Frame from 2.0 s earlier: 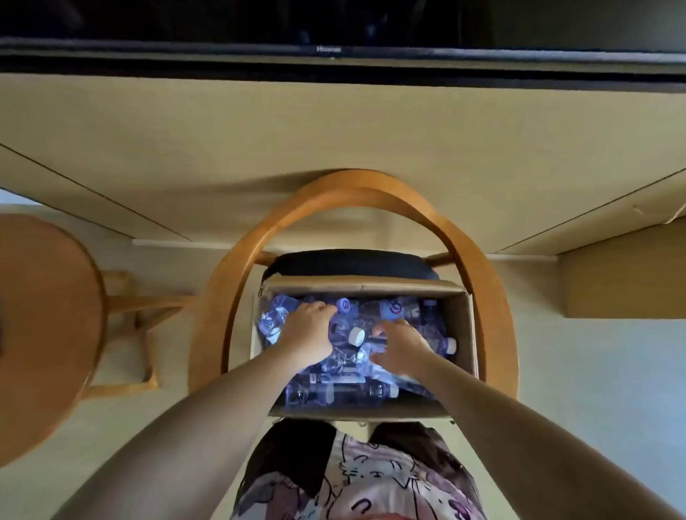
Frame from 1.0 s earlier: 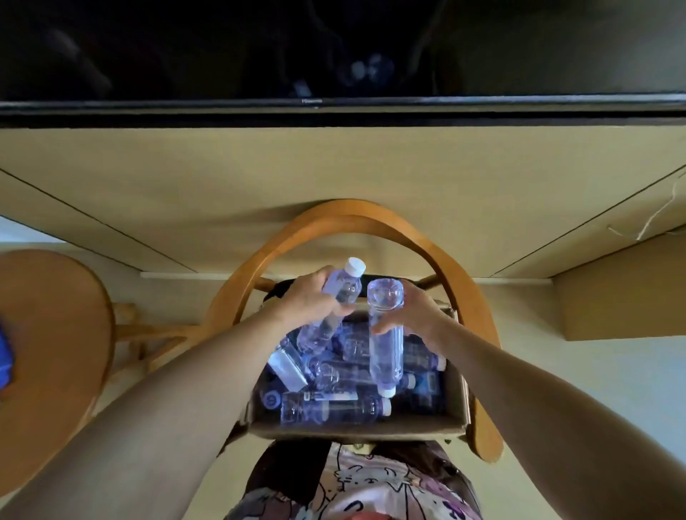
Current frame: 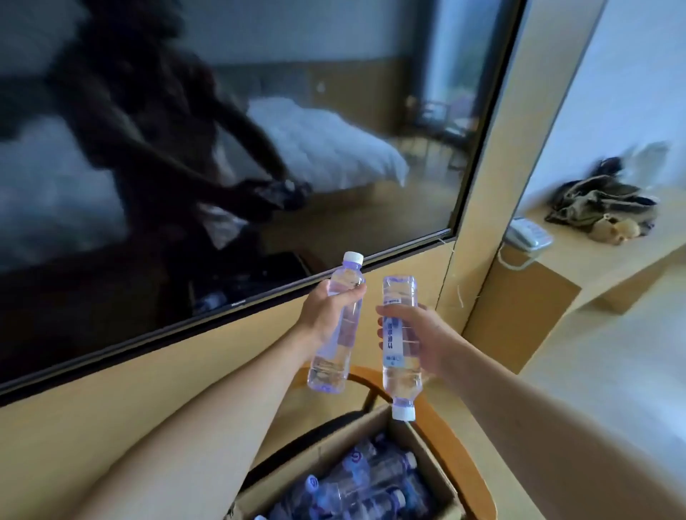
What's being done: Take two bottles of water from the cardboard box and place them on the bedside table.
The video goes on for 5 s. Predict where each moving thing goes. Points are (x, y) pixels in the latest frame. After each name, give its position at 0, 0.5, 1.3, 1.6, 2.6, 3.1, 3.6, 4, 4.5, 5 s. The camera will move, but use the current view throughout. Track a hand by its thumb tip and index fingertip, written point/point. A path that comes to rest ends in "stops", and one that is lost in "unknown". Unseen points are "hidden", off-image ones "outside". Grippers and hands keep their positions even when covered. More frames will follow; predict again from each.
clear water bottle with white cap: (337, 325) (662, 419) hidden hidden hidden hidden hidden hidden hidden hidden
clear water bottle with white cap: (401, 345) outside hidden hidden hidden hidden hidden hidden hidden hidden
left hand: (367, 286)/(355, 291) outside unknown
right hand: (375, 313)/(385, 311) outside unknown

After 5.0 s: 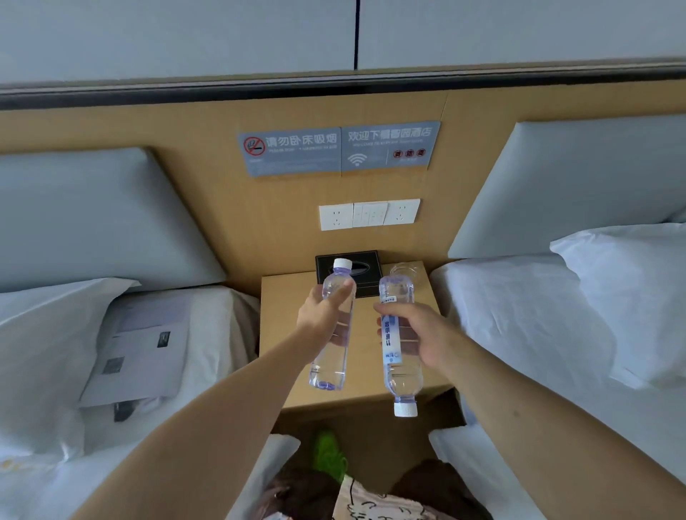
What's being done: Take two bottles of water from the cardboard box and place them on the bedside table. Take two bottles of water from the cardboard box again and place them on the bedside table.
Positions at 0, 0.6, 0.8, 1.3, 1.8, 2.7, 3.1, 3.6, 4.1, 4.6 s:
clear water bottle with white cap: (333, 326) (335, 308) (335, 302) (334, 293) (336, 281) (335, 281) (335, 281) (336, 280) (336, 280) hidden
clear water bottle with white cap: (400, 343) (382, 312) (382, 312) (369, 295) (356, 279) (354, 278) (354, 278) (357, 268) (357, 268) hidden
left hand: (351, 281)/(337, 289) (352, 299)/(332, 291) (348, 308)/(326, 300) (349, 302)/(325, 295) (350, 284)/(326, 284) (339, 285)/(332, 276) (336, 287)/(333, 267) (302, 199)/(290, 179) (120, 119)/(76, 86) unknown
right hand: (370, 310)/(376, 309) (363, 308)/(369, 316) (365, 319)/(373, 322) (360, 302)/(369, 294) (347, 269)/(354, 278) (354, 285)/(355, 276) (355, 287)/(356, 266) (325, 208)/(319, 182) (162, 132)/(136, 84) unknown

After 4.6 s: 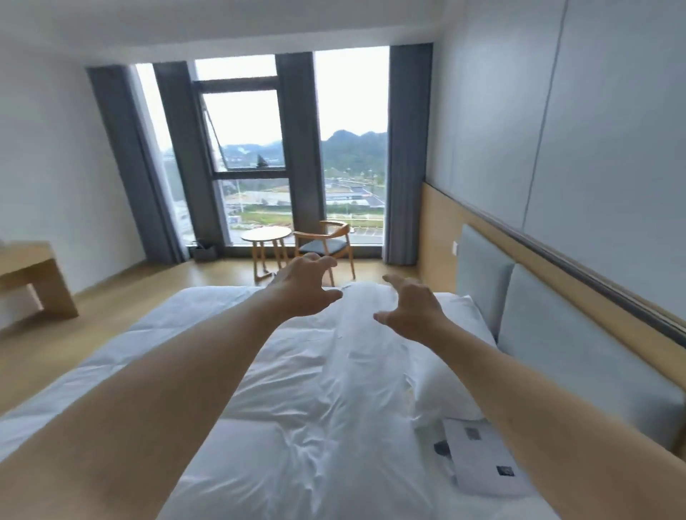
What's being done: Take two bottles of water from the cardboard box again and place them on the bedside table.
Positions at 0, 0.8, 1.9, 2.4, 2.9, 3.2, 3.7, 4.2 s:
left hand: (342, 292)/(335, 261) outside outside outside outside outside outside outside
right hand: (374, 316)/(387, 277) outside outside outside outside outside outside outside

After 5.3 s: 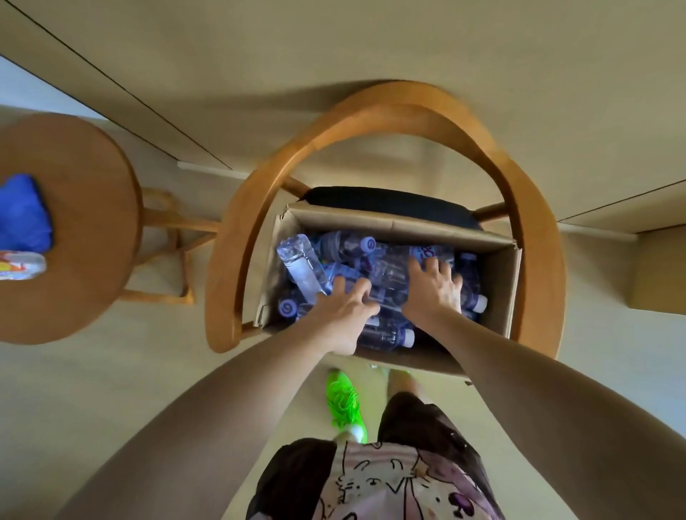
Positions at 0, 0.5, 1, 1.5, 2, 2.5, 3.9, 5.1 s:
clear water bottle with white cap: (359, 291) (365, 296) (363, 294) (302, 267) outside outside hidden hidden
clear water bottle with white cap: (427, 289) (426, 289) (425, 298) (401, 274) (126, 319) outside outside outside
left hand: (342, 334)/(367, 313) (347, 341)/(365, 317) (348, 338)/(368, 311) (320, 281)/(306, 272) outside unknown
right hand: (408, 303)/(412, 262) (412, 302)/(421, 264) (414, 307)/(420, 269) (372, 278)/(389, 241) (65, 340)/(98, 284) outside unknown

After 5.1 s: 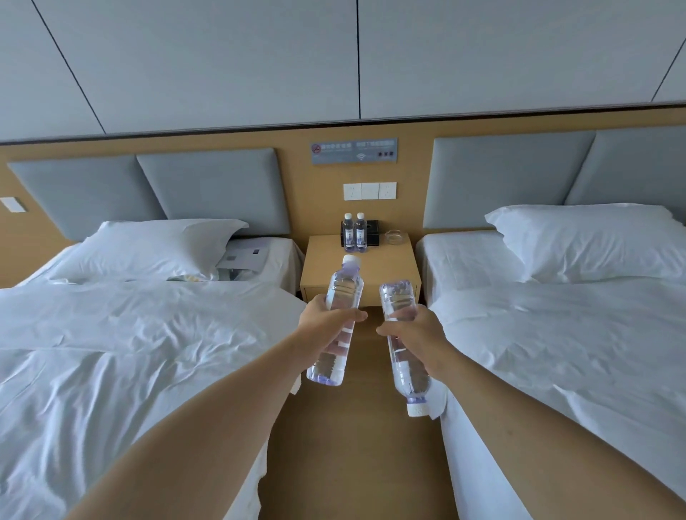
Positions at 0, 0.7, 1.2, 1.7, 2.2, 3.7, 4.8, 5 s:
clear water bottle with white cap: (337, 322) (327, 227) (339, 221) (348, 232) (351, 239) stops
clear water bottle with white cap: (405, 346) (367, 234) (374, 221) (379, 231) (374, 223) (369, 215) stops
left hand: (367, 314)/(346, 304) (344, 219)/(332, 220) (349, 207)/(342, 220) (359, 231)/(350, 229) (359, 243)/(352, 239) (359, 242)/(351, 236) (356, 243)/(348, 237) (341, 241)/(342, 236)
right hand: (377, 329)/(395, 315) (351, 228)/(365, 227) (359, 217)/(370, 221) (370, 231)/(375, 237) (372, 223)/(373, 225) (373, 212)/(374, 212) (370, 222)/(376, 216) (372, 220)/(373, 217)

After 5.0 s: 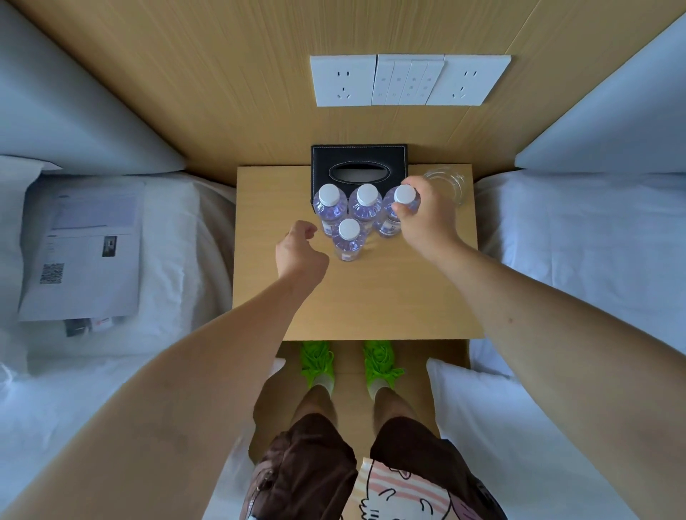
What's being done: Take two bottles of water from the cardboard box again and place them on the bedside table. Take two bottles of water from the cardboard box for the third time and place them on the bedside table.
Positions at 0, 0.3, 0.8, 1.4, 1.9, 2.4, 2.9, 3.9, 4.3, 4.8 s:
left hand: (312, 260)/(313, 230) (303, 231)/(296, 202) outside unknown
right hand: (400, 203)/(402, 186) (396, 197)/(412, 162) (548, 62)/(595, 12) unknown

